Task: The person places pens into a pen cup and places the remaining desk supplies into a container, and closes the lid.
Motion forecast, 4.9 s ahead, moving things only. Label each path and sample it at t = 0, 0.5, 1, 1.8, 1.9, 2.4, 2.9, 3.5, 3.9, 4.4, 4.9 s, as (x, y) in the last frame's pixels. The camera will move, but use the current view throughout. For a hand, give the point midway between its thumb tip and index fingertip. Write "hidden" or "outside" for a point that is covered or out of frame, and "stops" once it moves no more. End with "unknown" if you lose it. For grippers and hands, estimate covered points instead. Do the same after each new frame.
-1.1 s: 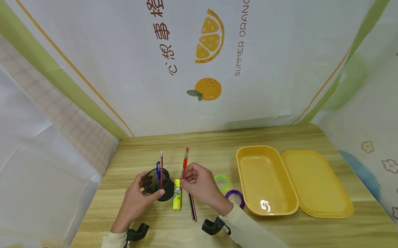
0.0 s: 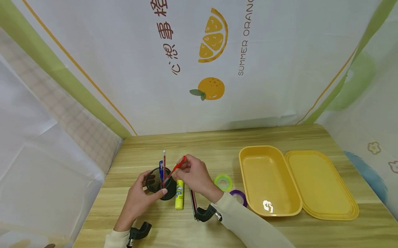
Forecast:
red pen: (173, 172) (171, 174) (169, 179) stops
right hand: (172, 171) (169, 172) (172, 170) (180, 170) (182, 171) (185, 180) (187, 189) (188, 191) (188, 190) (188, 193) (189, 197)

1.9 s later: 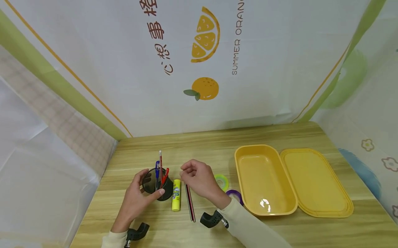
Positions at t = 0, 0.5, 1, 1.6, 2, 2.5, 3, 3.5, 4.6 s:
right hand: (176, 173) (180, 182) (182, 190) (183, 192) (183, 191) (183, 195) stops

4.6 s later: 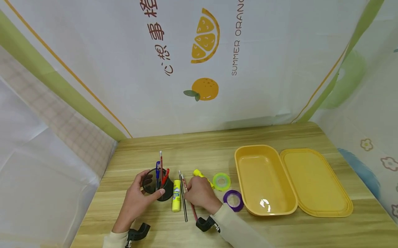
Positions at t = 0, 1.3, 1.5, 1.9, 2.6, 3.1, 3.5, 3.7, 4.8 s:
red striped pencil: (190, 198) (184, 184) (182, 180) (180, 171) (173, 164) (168, 169) (166, 175) (166, 175) (166, 179)
right hand: (184, 197) (178, 176) (177, 172) (176, 166) (170, 159) (166, 164) (164, 172) (164, 173) (165, 179)

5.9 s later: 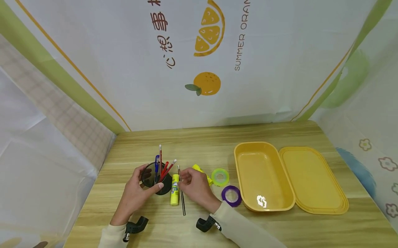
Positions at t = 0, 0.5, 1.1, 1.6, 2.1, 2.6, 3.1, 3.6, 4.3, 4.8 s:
black striped pencil: (182, 191) (182, 191) (182, 190) (182, 191) (184, 190) (186, 188) (186, 182) (185, 175) (181, 164) (174, 161)
right hand: (175, 180) (177, 186) (176, 186) (177, 188) (178, 186) (179, 184) (180, 178) (180, 171) (177, 165) (170, 162)

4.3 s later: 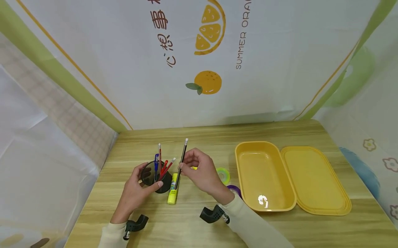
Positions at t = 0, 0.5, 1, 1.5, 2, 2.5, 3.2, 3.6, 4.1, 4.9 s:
black striped pencil: (181, 164) (174, 160) (169, 161) (167, 165) (168, 165) (168, 167) stops
left hand: (152, 172) (151, 172) (152, 172) (152, 172) (152, 172) (152, 172) (152, 172) (152, 172) (148, 170) (160, 180)
right hand: (177, 164) (170, 162) (166, 162) (164, 165) (165, 167) (165, 169) (168, 170) (174, 167) (187, 168) (229, 175)

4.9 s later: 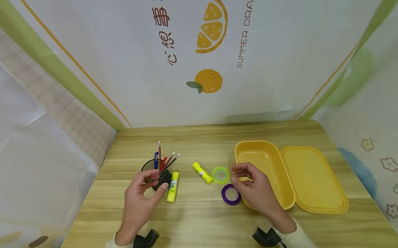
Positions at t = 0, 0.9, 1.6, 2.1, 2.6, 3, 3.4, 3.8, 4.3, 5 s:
yellow glue stick: (203, 173) (203, 173) (200, 173) (201, 171) (201, 171) (199, 171) (201, 171) (202, 171) (204, 169) (215, 168)
left hand: (160, 178) (198, 174) (201, 171) (202, 169) (201, 170) (200, 170) (201, 170) (202, 170) (204, 167) (216, 167)
right hand: (229, 174) (285, 172) (287, 180) (284, 185) (286, 190) stops

